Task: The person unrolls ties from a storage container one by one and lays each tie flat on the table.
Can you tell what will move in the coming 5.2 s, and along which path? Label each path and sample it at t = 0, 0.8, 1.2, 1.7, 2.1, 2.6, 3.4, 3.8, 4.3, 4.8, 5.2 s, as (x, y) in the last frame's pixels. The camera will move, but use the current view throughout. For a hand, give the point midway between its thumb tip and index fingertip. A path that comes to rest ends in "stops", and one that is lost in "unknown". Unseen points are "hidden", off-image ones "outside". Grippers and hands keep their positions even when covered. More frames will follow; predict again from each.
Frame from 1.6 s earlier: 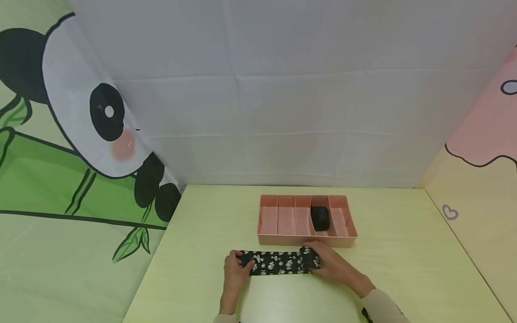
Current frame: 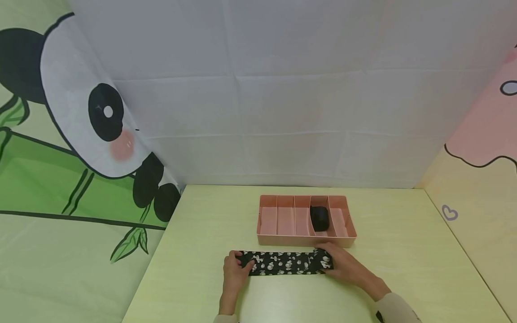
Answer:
black floral tie: (287, 263) (289, 263) (291, 263) (293, 263) (294, 264) (296, 263) (297, 263) (300, 263) (302, 263) (304, 264) (306, 263)
right hand: (311, 257) (319, 257) (321, 258) (324, 258) (327, 258) (331, 258) (336, 258) (342, 259) (345, 259) (349, 260) (353, 261)

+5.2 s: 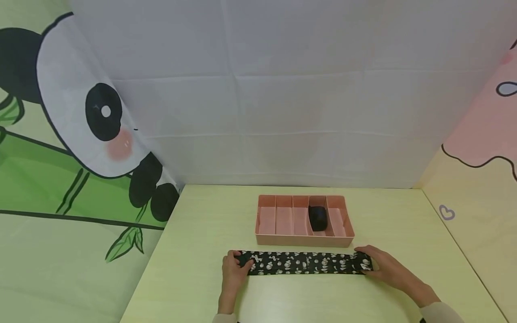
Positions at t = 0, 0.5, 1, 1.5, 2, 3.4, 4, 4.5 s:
black floral tie: (305, 263) (306, 264) (308, 263) (310, 263) (313, 263) (322, 263) (325, 264) (328, 263)
right hand: (351, 260) (352, 260) (355, 260) (360, 261) (367, 261) (388, 262) (396, 263) (403, 264)

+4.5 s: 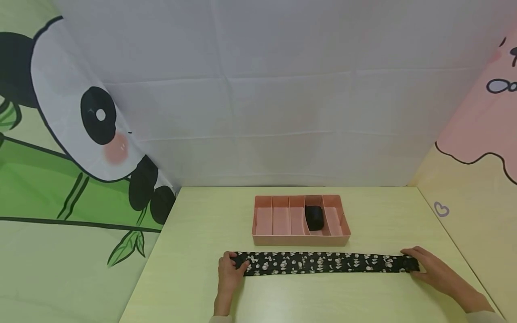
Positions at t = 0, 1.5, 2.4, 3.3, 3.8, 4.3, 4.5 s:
black floral tie: (324, 262) (333, 263) (338, 262) (342, 262) (344, 263) stops
right hand: (397, 261) (416, 264) (428, 267) (441, 263) (452, 267) (459, 263) (460, 263)

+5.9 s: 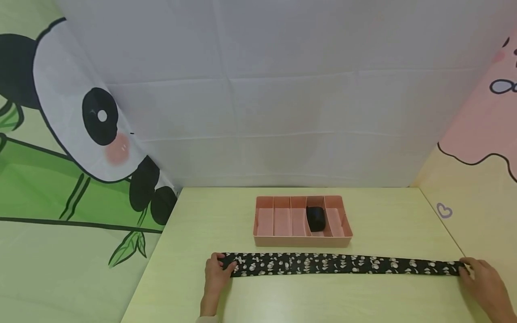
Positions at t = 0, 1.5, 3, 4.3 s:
right hand: (453, 264) (402, 233) (358, 212) (326, 207)

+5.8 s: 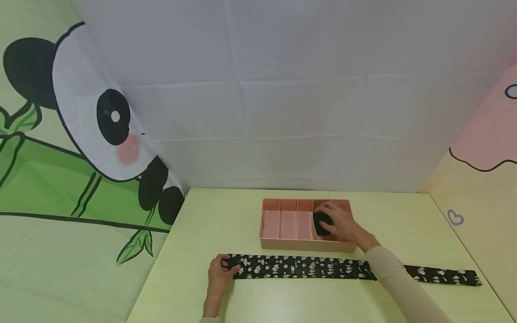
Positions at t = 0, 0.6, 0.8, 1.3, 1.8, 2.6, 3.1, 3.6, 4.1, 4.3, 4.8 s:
rolled plain black tie: (323, 223) (322, 223) (322, 223) (323, 224) (323, 222) (325, 217) (327, 216) (325, 219) (324, 223) (322, 227) (316, 234)
right hand: (310, 217) (310, 222) (310, 222) (311, 221) (312, 220) (315, 213) (318, 213) (318, 217) (317, 221) (315, 225) (310, 233)

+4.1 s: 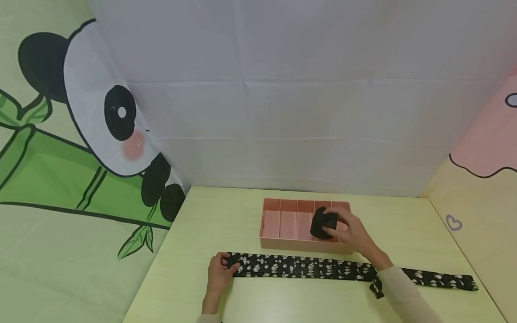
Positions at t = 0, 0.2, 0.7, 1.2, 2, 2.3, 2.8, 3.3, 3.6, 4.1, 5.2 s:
rolled plain black tie: (324, 223) (321, 227) (316, 234) (308, 242) (293, 254) (288, 258) (280, 263) (270, 268) (265, 270) (257, 275) (236, 280)
right hand: (317, 221) (315, 225) (310, 233) (301, 241) (285, 254) (280, 256) (270, 262) (261, 267) (255, 269) (245, 273) (225, 278)

